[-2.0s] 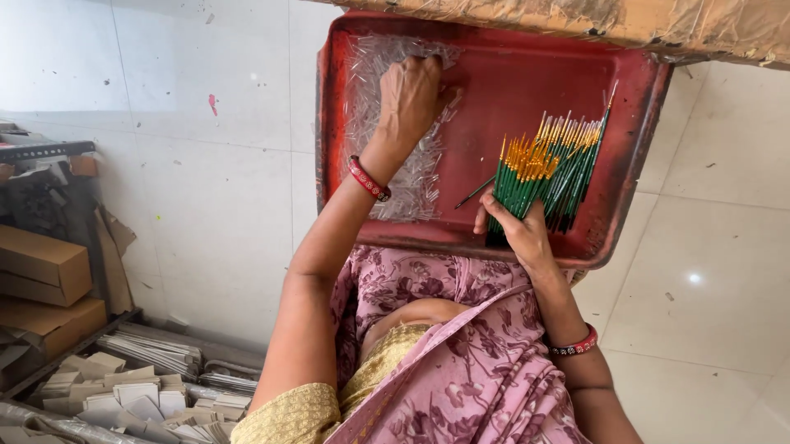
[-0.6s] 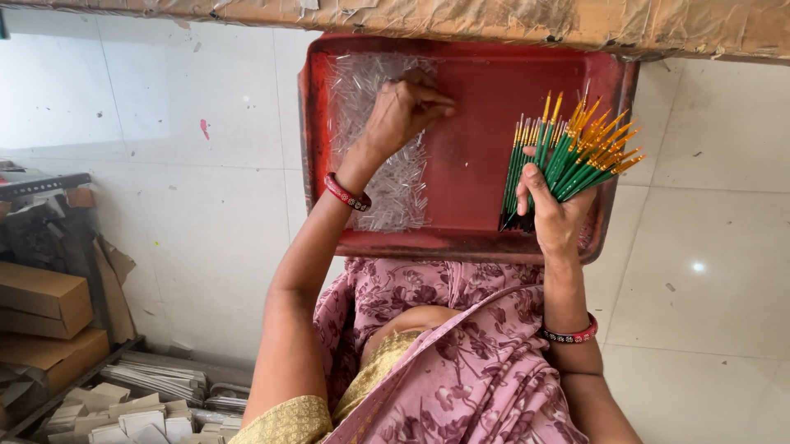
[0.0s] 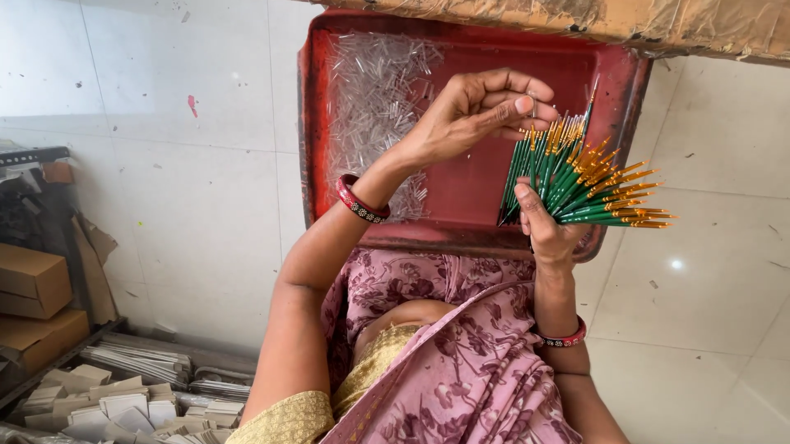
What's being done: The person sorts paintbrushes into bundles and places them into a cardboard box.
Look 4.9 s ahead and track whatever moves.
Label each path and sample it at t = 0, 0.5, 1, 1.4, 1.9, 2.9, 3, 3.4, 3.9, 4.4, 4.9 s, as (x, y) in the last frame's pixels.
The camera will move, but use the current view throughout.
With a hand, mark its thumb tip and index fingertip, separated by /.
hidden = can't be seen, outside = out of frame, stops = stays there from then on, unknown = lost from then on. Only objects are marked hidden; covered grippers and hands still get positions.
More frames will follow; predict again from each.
bundle of green paintbrushes: (580, 197) (545, 173) (582, 187) (578, 189) (581, 171) (531, 170) (555, 160) (559, 169) (553, 173) (511, 182) (592, 162)
single green paintbrush: (533, 166) (502, 163) hidden hidden hidden hidden hidden hidden hidden hidden hidden
single green paintbrush: hidden hidden (536, 163) (536, 167) (508, 170) hidden hidden hidden hidden hidden hidden
left hand: (523, 102)/(546, 92) (504, 112)/(509, 91) (517, 113)/(535, 104) (527, 121)/(535, 118) (500, 130)/(495, 109) (499, 108)/(484, 105) (461, 88)/(457, 82) (438, 102)/(416, 74) (420, 81)/(423, 68) (430, 85)/(437, 71) (466, 103)/(468, 95)
right hand: (525, 186)/(532, 181) (522, 166)/(529, 168) (527, 178)/(533, 174) (523, 178)/(532, 178) (540, 162)/(544, 156) (526, 165)/(532, 159) (551, 158)/(557, 153) (530, 167)/(535, 161) (518, 174)/(520, 172) (485, 194)/(480, 201) (552, 158)/(552, 148)

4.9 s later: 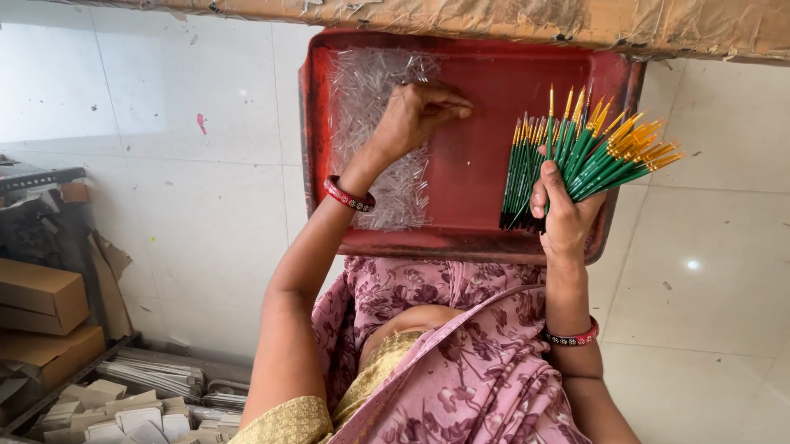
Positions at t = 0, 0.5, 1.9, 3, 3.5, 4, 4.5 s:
bundle of green paintbrushes: (589, 164) (582, 195) (580, 194) (579, 195) (586, 178) (579, 187) (531, 175)
single green paintbrush: (549, 142) (532, 167) (481, 188) hidden hidden hidden hidden
single green paintbrush: hidden hidden hidden (529, 169) (501, 172) hidden hidden
left hand: (463, 110)/(465, 102) (512, 101)/(532, 93) (517, 123)/(531, 119) (516, 117)/(531, 114) (498, 133)/(495, 112) (508, 109)/(527, 101) (502, 121)/(489, 120)
right hand: (549, 161)/(548, 151) (528, 194)/(539, 186) (525, 192)/(536, 187) (524, 190)/(532, 182) (547, 166)/(555, 160) (526, 186)/(536, 177) (519, 172)/(525, 165)

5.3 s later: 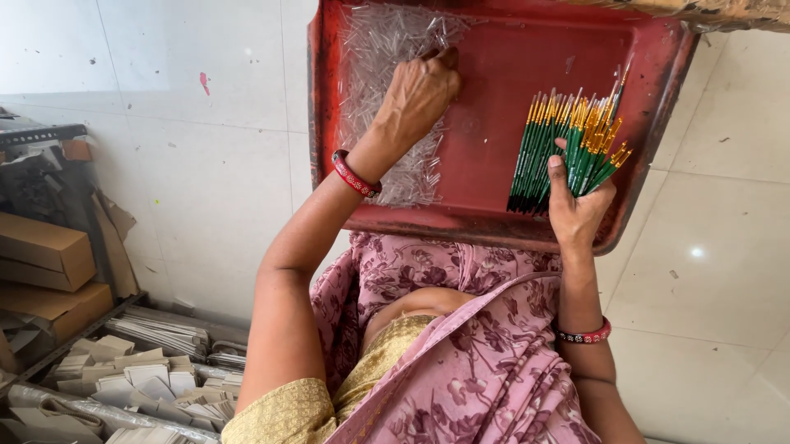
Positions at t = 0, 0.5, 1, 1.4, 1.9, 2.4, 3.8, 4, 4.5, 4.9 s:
bundle of green paintbrushes: (589, 163) (602, 155) (605, 175) (598, 174) (610, 158) (606, 182) (592, 166) (593, 167) (604, 164) (607, 179)
single green paintbrush: hidden hidden hidden hidden (569, 137) (548, 151) (583, 80) stops
left hand: (429, 76)/(432, 83) (466, 99)/(470, 78) (540, 91)/(563, 82) (544, 100)/(556, 87) (535, 105)/(551, 89) (538, 90)/(563, 96) (461, 29)/(465, 28) (458, 29)/(462, 28) (475, 75)/(477, 64) (541, 102)/(559, 90)
right hand: (556, 156)/(563, 145) (565, 152)/(563, 143) (545, 174)/(553, 165) (547, 160)/(555, 152) (565, 153)/(569, 142) (542, 174)/(558, 159) (558, 160)/(567, 149) (559, 159)/(563, 151) (564, 156)/(567, 144) (549, 168)/(552, 162)

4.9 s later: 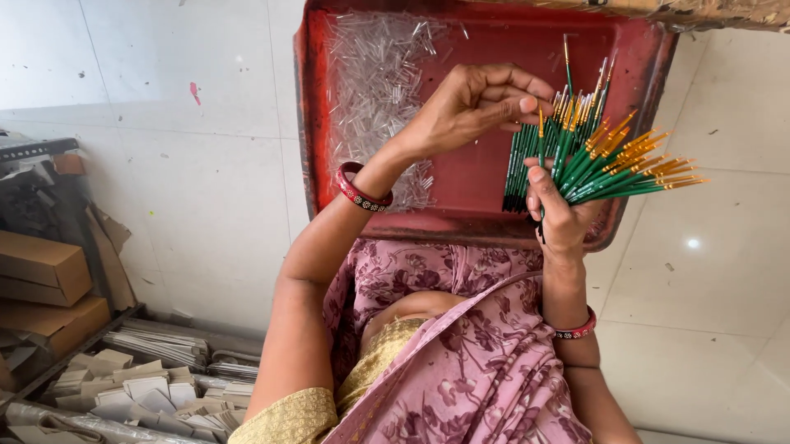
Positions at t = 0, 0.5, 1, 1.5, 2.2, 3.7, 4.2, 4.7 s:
bundle of green paintbrushes: (596, 176) (588, 178) (598, 166) (593, 181) (598, 165) (493, 177) (491, 176) (531, 156)
single green paintbrush: hidden hidden (554, 135) (536, 148) hidden hidden hidden hidden
left hand: (527, 104)/(543, 90) (533, 108)/(541, 101) (512, 107)/(529, 88) (524, 92)/(541, 90) (543, 152)/(548, 145) (527, 436)/(573, 434) outside (396, 121)/(409, 123)
right hand: (539, 168)/(541, 162) (534, 164)/(539, 156) (548, 155)/(551, 147) (532, 171)/(539, 167) (555, 156)/(555, 156) (465, 185)/(458, 195) (463, 184)/(457, 193) (493, 168)/(485, 175)

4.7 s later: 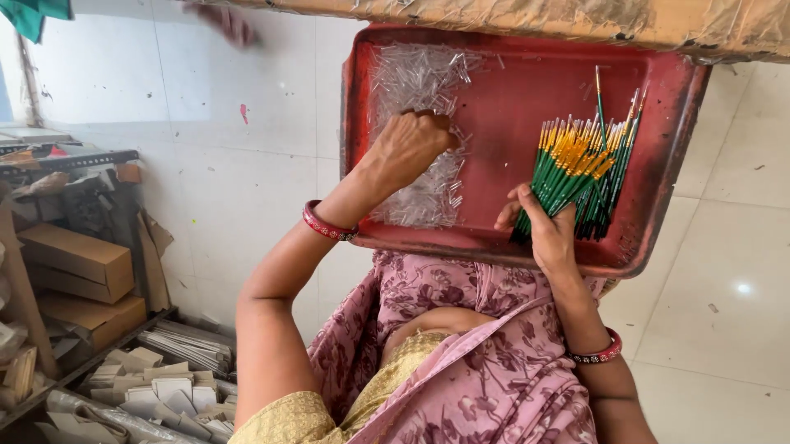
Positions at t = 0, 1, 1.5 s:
bundle of green paintbrushes: (562, 180) (626, 175) (627, 181)
left hand: (431, 139)/(444, 142) (455, 131)/(459, 120) (521, 120)/(530, 111)
right hand: (523, 190)/(515, 196) (585, 172)/(587, 160) (576, 182)/(576, 175)

